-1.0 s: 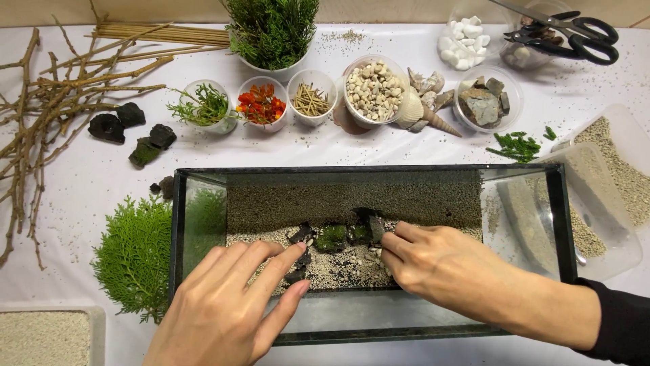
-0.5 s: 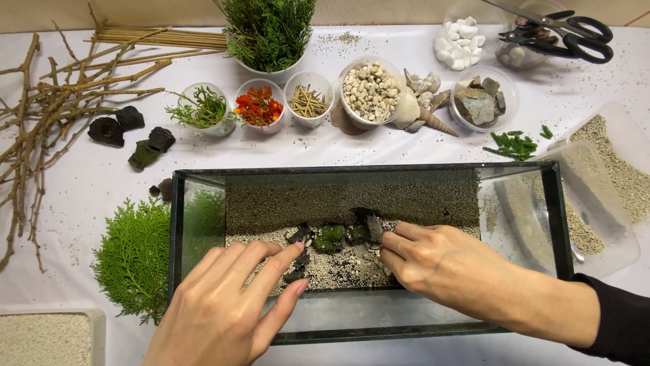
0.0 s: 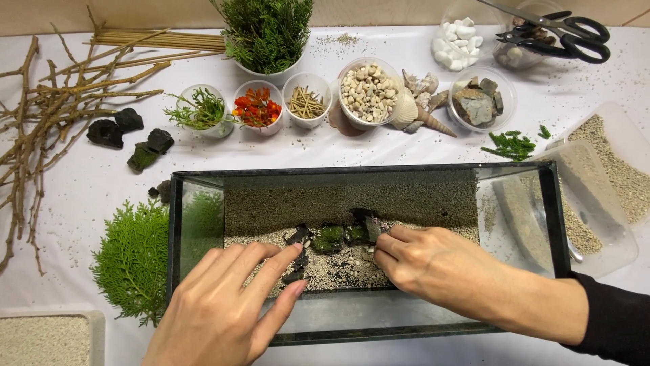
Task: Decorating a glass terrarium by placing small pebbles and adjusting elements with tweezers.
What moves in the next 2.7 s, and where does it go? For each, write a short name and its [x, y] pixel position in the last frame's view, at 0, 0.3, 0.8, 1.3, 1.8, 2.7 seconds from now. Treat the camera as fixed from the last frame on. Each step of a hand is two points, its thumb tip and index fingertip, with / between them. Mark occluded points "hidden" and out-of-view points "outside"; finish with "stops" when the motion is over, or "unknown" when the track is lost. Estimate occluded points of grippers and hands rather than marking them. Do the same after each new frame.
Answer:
metal tweezers: hidden [376, 251] [425, 94] [399, 104] [401, 100] hidden
right hand: [394, 259]/[397, 264] [402, 264]/[399, 270] [431, 102]/[422, 86] [418, 95]/[409, 96] [423, 94]/[415, 84] [416, 271]/[415, 270]

